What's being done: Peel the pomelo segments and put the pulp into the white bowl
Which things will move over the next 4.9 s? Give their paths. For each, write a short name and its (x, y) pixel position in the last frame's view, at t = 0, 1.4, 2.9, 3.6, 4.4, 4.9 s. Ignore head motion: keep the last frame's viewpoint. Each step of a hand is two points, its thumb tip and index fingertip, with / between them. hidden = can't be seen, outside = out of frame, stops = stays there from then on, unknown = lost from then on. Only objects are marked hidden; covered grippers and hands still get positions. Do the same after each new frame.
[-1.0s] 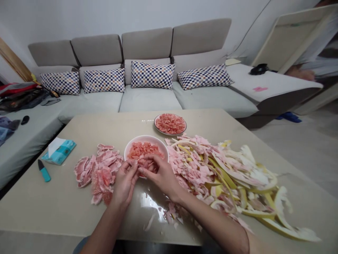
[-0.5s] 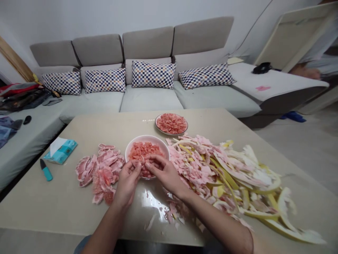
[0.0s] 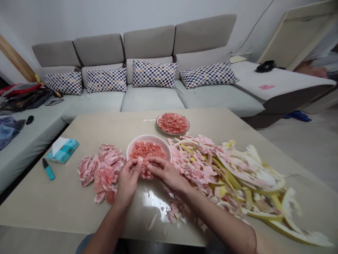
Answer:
left hand: (142, 162)/(145, 163) (144, 163)/(144, 162) (149, 166)/(148, 159) (148, 165)/(146, 162) (145, 161)/(145, 158) (136, 154)/(135, 153)
right hand: (147, 166)/(143, 162) (152, 160)/(146, 161) (149, 161)/(147, 160) (150, 163)/(149, 166) (152, 161)/(148, 161) (157, 159)/(153, 156)

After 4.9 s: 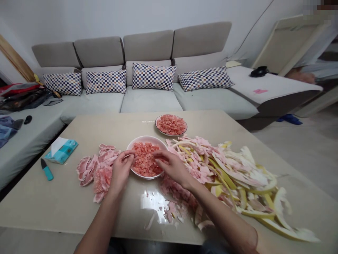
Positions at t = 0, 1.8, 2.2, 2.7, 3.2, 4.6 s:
pink pomelo segment with membrane: (102, 179) (107, 188) (139, 187) (141, 182) (141, 186) (137, 174)
left hand: (135, 154)/(135, 153) (126, 199)/(133, 195) (127, 178)/(135, 175) (122, 172)/(129, 169) (130, 184)/(130, 177) (129, 175)/(131, 168)
right hand: (156, 159)/(152, 156) (121, 189)/(121, 191) (142, 191)/(150, 196) (145, 190)/(150, 193) (143, 192)/(150, 198) (143, 181)/(142, 176)

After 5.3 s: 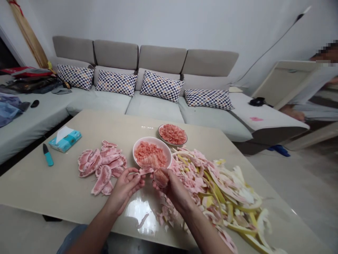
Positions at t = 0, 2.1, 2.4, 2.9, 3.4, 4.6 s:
pink pomelo segment with membrane: (153, 170) hidden (140, 182) (142, 191) (146, 190) (146, 190)
chunk of pomelo pulp: hidden (127, 169) (125, 170) (135, 164) (155, 154) (157, 157)
left hand: (141, 176)/(139, 171) (126, 165)/(132, 165) (122, 164)/(130, 163) (131, 157)/(138, 157) (157, 146)/(160, 147) (156, 154)/(155, 149)

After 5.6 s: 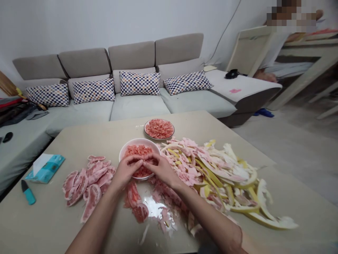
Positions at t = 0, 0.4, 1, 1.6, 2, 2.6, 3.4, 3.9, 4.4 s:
left hand: (144, 161)/(145, 158) (144, 162)/(142, 159) (141, 160)/(140, 156) (141, 159)/(140, 156) (138, 157)/(136, 154) (141, 158)/(140, 156) (135, 157)/(133, 153) (135, 160)/(136, 154) (134, 159)/(132, 165)
right hand: (143, 162)/(143, 161) (145, 163)/(142, 159) (145, 158)/(145, 159) (145, 159)/(142, 159) (146, 159)/(145, 160) (143, 161)/(142, 162) (151, 158)/(150, 160) (182, 162)/(180, 162) (149, 190)/(148, 192)

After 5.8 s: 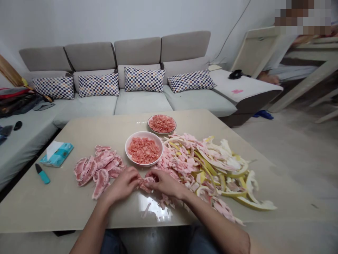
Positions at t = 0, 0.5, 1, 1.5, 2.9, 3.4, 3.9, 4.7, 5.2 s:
pink pomelo segment with membrane: (146, 183) (148, 182) (147, 182) (146, 181) (136, 179) (137, 166) (136, 162) (134, 158) (131, 158)
left hand: (141, 180)/(141, 184) (148, 180)/(146, 188) (147, 175)/(146, 184) (144, 174)/(144, 184) (140, 167)/(141, 169) (140, 157)/(144, 158) (138, 152)/(139, 155) (134, 147)/(133, 152) (131, 149)/(131, 152)
right hand: (145, 184)/(147, 181) (149, 186)/(147, 177) (153, 183)/(148, 173) (151, 183)/(147, 173) (145, 178)/(140, 168) (144, 161)/(141, 156) (144, 147)/(145, 152) (153, 150)/(150, 145) (152, 152)/(152, 153)

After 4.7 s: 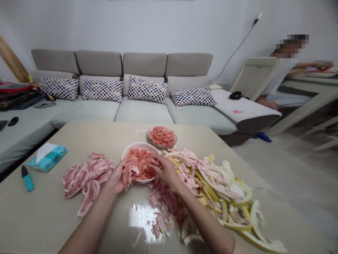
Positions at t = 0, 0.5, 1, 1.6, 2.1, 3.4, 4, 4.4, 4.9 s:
right hand: (151, 165)/(149, 159) (150, 168)/(151, 169) unknown

